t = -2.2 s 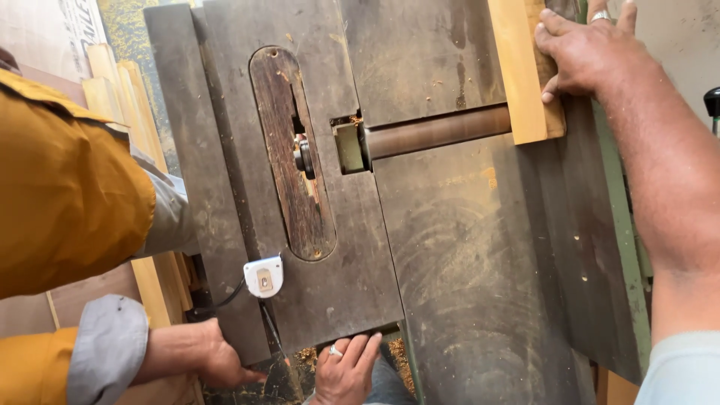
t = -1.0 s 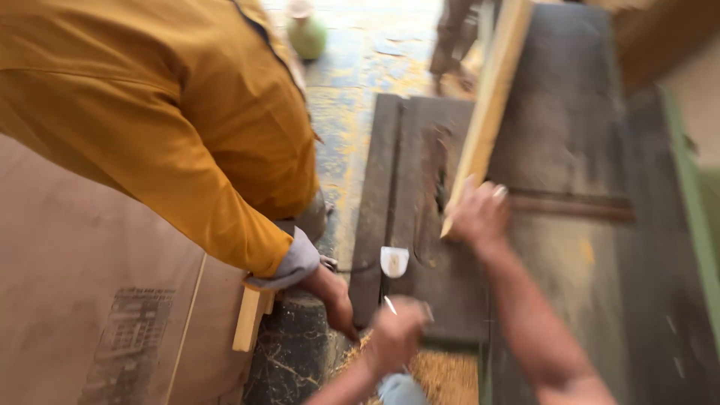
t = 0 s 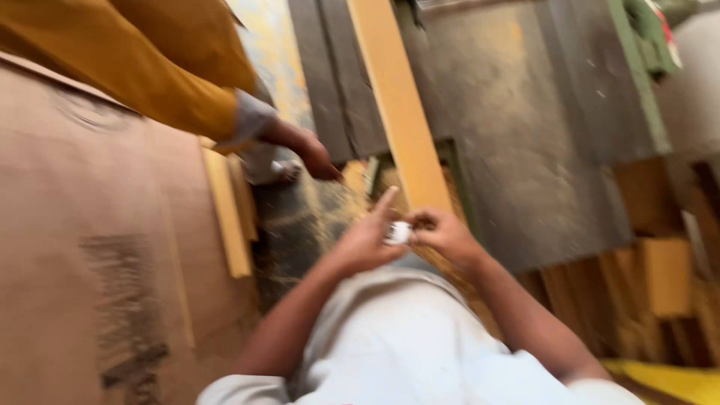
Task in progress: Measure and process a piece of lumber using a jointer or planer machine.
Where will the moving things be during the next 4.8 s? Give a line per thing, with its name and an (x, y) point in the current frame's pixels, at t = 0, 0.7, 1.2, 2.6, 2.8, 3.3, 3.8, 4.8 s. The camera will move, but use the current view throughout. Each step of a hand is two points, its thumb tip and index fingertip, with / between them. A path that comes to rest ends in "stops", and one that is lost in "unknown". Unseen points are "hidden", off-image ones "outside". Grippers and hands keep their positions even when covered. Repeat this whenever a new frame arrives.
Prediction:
long wooden plank: (396, 101) (396, 101) (415, 112) (493, 158) (488, 159) (476, 144) (476, 144) (486, 149)
white tape measure: (397, 233) (314, 220) (351, 226) (358, 97) stops
thin marking pen: (364, 137) (364, 137) (364, 137) (364, 137) (363, 142) (599, 299) (515, 158) (627, 301)
left hand: (400, 247)/(393, 192) (325, 218)/(321, 215) (360, 204)/(362, 210) (398, 149)/(386, 159) (366, 143)/(371, 159) (423, 219)/(430, 225) (394, 254)/(385, 257) (425, 283)/(418, 279)
right hand: (414, 236)/(409, 221) (448, 189)/(454, 189) (465, 208)/(457, 207) (616, 321)/(614, 313) (612, 322)/(611, 313) (578, 295)/(579, 280) (503, 157)/(496, 155) (582, 299)/(613, 278)

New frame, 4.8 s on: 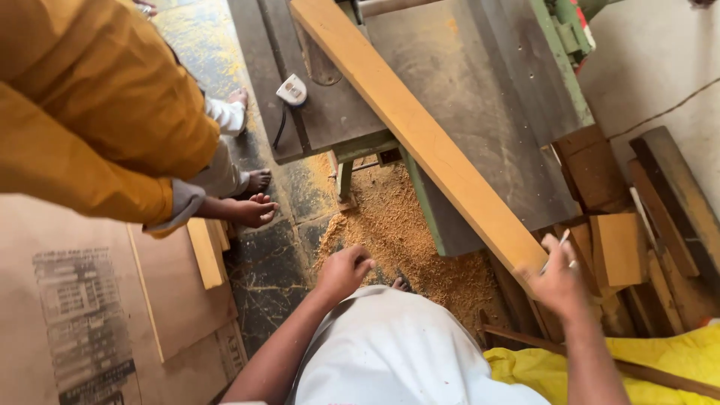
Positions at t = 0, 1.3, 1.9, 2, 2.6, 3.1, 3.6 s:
long wooden plank: (422, 137) (431, 135) (431, 135) (431, 135) (431, 135) (431, 135) (456, 153)
thin marking pen: (556, 251) (452, 109) (515, 186) (492, 191) (307, 144) (311, 122) (311, 122)
left hand: (376, 262)/(370, 261) (348, 285)/(342, 282) (361, 268)/(353, 265) (364, 268)/(357, 265) (319, 282)/(311, 282) (326, 268)/(320, 266) (425, 284)/(416, 280)
right hand: (522, 259)/(545, 235) (442, 106)/(440, 103) (498, 187)/(491, 183) (474, 190)/(469, 189) (306, 153)/(316, 148) (424, 176)/(434, 159) (577, 294)/(568, 274)

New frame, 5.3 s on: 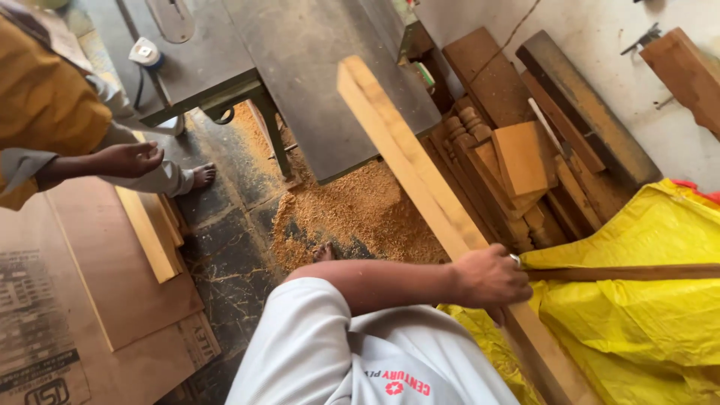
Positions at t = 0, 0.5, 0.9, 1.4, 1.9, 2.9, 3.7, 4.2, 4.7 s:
long wooden plank: (464, 239) (461, 209) (449, 158) (442, 135) (417, 100) (408, 69) (405, 13) (378, 35) (364, 26)
left hand: (497, 330)/(517, 293) (456, 196)/(416, 166) (435, 116)/(415, 108) (421, 85)/(405, 83) (412, 70)/(391, 71) (395, 52)/(385, 58) (366, 24)/(367, 21) (367, 27)/(358, 33) (367, 14)/(358, 18)

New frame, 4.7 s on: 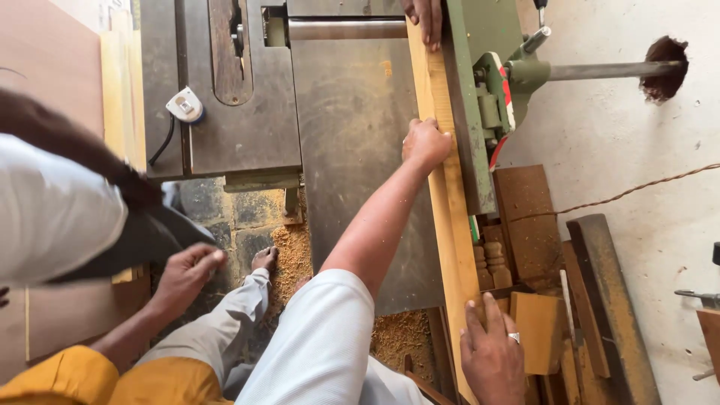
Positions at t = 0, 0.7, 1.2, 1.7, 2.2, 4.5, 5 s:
long wooden plank: (443, 174) (434, 134) (428, 118) (419, 97) (413, 90) hidden hidden
left hand: (448, 135)/(437, 129) (439, 95)/(426, 90) (431, 69)/(421, 72) (431, 92)/(419, 92) (434, 133)/(424, 125) (272, 120)/(263, 109) (271, 122)/(260, 112)
right hand: (464, 332)/(470, 304) (453, 279)/(458, 252) (445, 241)/(450, 220) (437, 207)/(441, 189) (436, 182)/(433, 163) unknown

